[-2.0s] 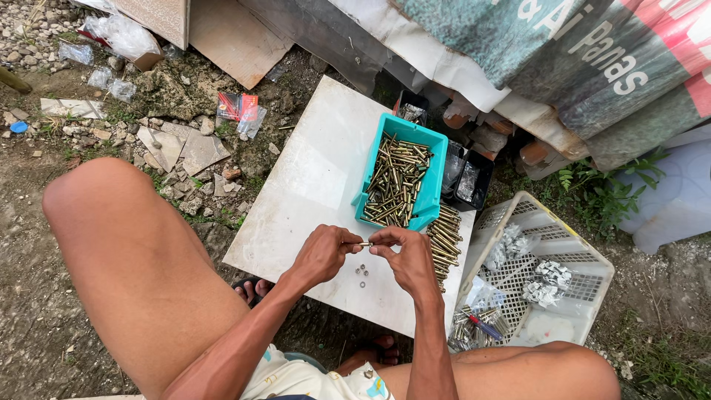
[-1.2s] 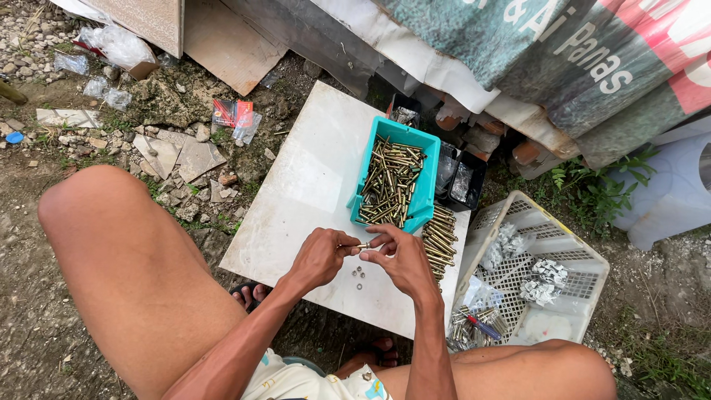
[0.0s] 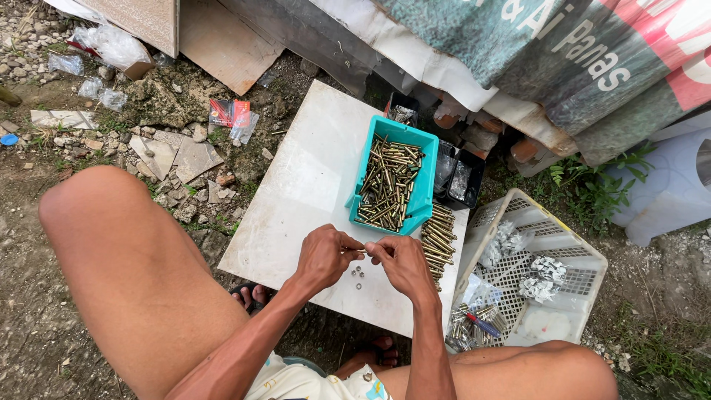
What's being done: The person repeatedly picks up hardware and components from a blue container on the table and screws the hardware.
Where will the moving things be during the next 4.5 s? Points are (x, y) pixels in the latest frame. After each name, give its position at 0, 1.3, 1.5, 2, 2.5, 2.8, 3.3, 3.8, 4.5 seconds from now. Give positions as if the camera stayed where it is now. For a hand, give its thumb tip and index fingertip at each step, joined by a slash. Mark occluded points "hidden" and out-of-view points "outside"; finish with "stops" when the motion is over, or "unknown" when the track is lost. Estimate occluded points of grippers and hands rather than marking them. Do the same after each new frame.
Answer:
brass anchor bolt: (360, 250) (440, 264) hidden hidden hidden hidden hidden hidden hidden
brass anchor bolt: hidden hidden hidden hidden hidden (374, 216) (372, 216) (349, 232) (342, 233)
left hand: (355, 255)/(361, 248) (365, 243)/(366, 235) (352, 234)/(352, 227) (344, 239)/(346, 230) (339, 241)/(341, 231) (341, 240)/(344, 232) (370, 232)/(363, 216) (361, 232)/(362, 220) (357, 233)/(356, 219)
right hand: (366, 242)/(368, 257) (455, 255)/(452, 262) (407, 244)/(403, 241) (384, 221)/(376, 213) (382, 222)/(375, 219) (379, 220)/(375, 216) (382, 217)/(374, 213) (399, 221)/(389, 214) (389, 213)/(390, 218)

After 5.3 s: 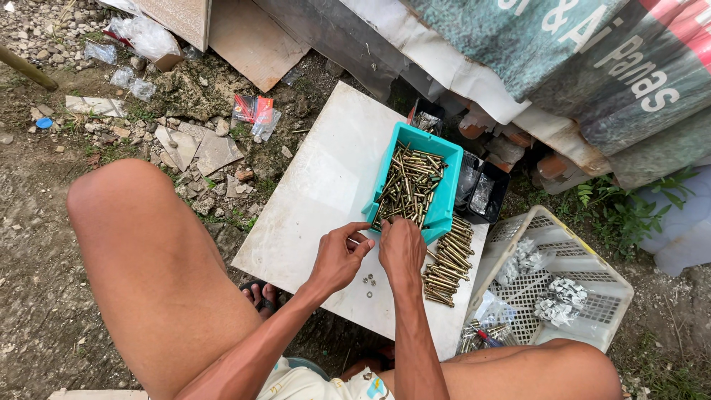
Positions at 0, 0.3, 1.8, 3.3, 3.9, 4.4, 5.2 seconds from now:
brass anchor bolt: (355, 241) (354, 241) (377, 233) (367, 242) stops
left hand: (372, 242)/(370, 226) (371, 242)/(369, 227) (378, 231)/(373, 223) (367, 235)/(369, 241) stops
right hand: (386, 221)/(387, 229) (386, 222)/(383, 235) (391, 232)/(388, 235) (399, 199)/(392, 194) (399, 196)/(399, 196) (393, 200)/(395, 202) (397, 202)/(393, 199)

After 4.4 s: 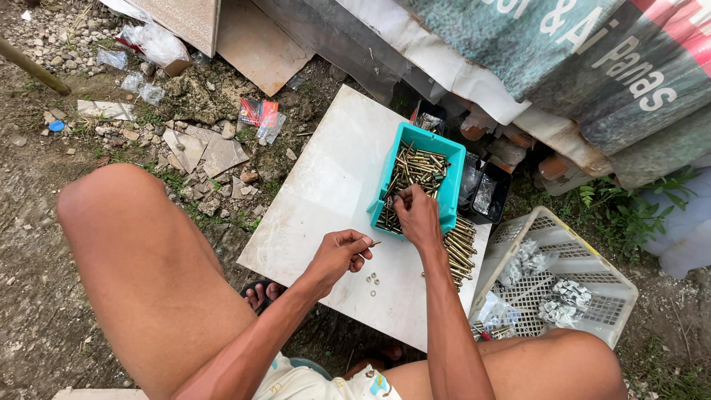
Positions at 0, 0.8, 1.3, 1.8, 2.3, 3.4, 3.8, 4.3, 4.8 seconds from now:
brass anchor bolt: (370, 246) (370, 241) (368, 241) (366, 240) (367, 240) (372, 241) (372, 230) (372, 237) (377, 244)
small silver nut: hidden hidden hidden hidden hidden hidden (385, 215) (383, 232) (393, 239)
left hand: (369, 240)/(371, 245) (369, 236)/(373, 240) (368, 237)/(371, 241) (365, 237)/(368, 241) (366, 237)/(369, 240) (371, 238)/(375, 242) (366, 228)/(376, 232) (377, 231)/(380, 240) (377, 241)/(382, 250)
right hand: (396, 200)/(398, 201) (399, 201)/(395, 198) (400, 203)/(396, 202) (397, 208)/(394, 214) (394, 207)/(391, 208) (398, 220)/(399, 225) (386, 220)/(384, 213) (379, 237)/(378, 230) (382, 239)/(387, 229)

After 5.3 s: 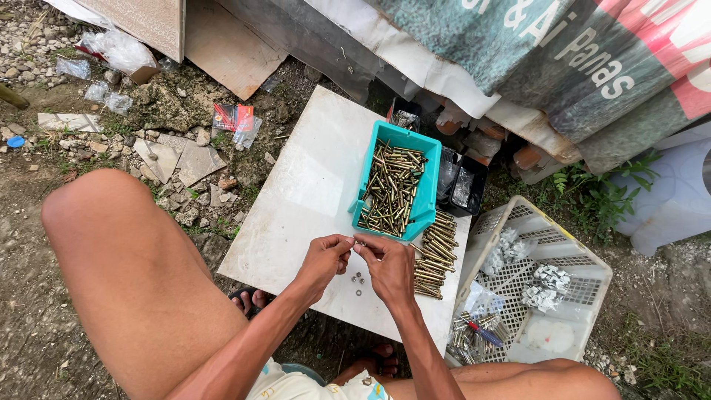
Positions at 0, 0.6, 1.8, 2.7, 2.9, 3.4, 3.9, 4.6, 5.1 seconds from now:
right hand: (356, 246)/(355, 234) (367, 239)/(362, 223) (354, 253)/(358, 244) (365, 233)/(370, 274) (374, 229)/(368, 256) (350, 262)/(361, 243) (363, 244)/(365, 247) (355, 256)/(359, 253) (363, 248)/(367, 263)

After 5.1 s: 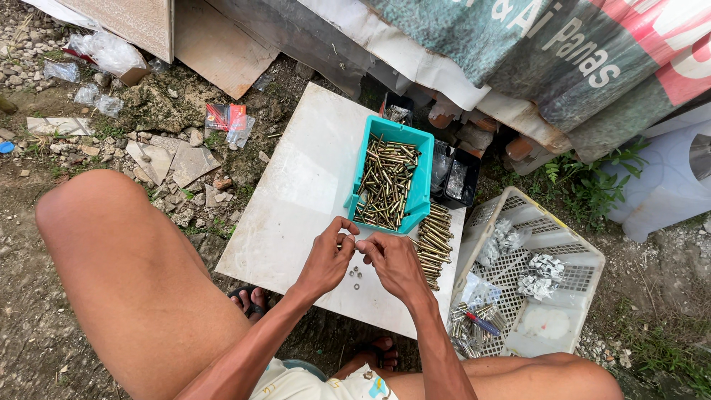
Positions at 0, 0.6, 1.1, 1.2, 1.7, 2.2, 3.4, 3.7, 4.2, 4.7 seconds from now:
brass anchor bolt: (353, 244) (434, 259) (431, 257) hidden hidden hidden hidden hidden hidden hidden
brass anchor bolt: hidden hidden hidden hidden hidden (357, 224) (330, 221) (330, 222) stops
left hand: (347, 238)/(358, 234) (355, 236)/(355, 231) (355, 236)/(356, 231) (355, 235)/(355, 230) (349, 232)/(349, 228) (359, 227)/(360, 213) (338, 221)/(344, 225) (339, 222)/(344, 226) (341, 223)/(345, 228) (342, 227)/(346, 226)
right hand: (358, 240)/(362, 256) (444, 261)/(448, 265) (452, 256)/(452, 266) (431, 251)/(431, 258) (389, 213)/(384, 206) (367, 233)/(365, 231) (370, 207)/(366, 208) (374, 205)/(369, 211) (371, 207)/(375, 210) (372, 197)/(373, 194)

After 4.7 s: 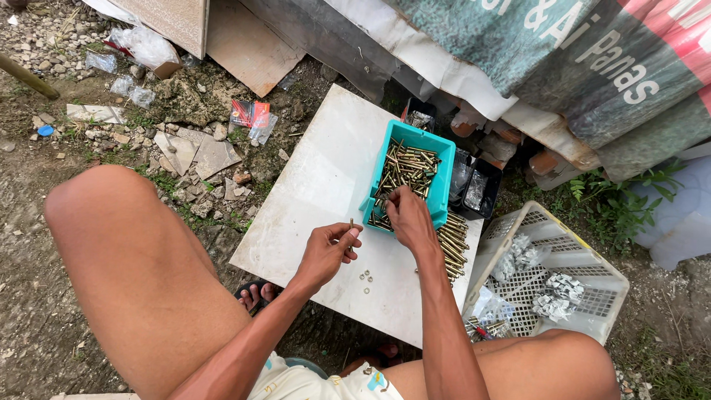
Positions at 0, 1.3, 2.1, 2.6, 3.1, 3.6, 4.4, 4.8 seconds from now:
brass anchor bolt: (351, 227) (353, 228) (353, 228) (361, 232) (374, 252) (374, 258) (370, 231) (377, 240)
small silver washer: (370, 279) (370, 279) (370, 279) (370, 277) (385, 254) hidden hidden hidden
left hand: (357, 231)/(362, 230) (359, 232)/(362, 231) (358, 236)/(359, 231) (365, 239)/(364, 235) (364, 257)/(369, 248) (362, 265)/(369, 255) (370, 247)/(371, 232) (372, 245)/(375, 234)
right hand: (389, 203)/(391, 200) (379, 220)/(373, 218) (376, 285)/(378, 276) (370, 284)/(372, 280) (387, 262)/(385, 257) (382, 263)/(378, 258) (368, 294)/(368, 292) (370, 293)/(369, 293)

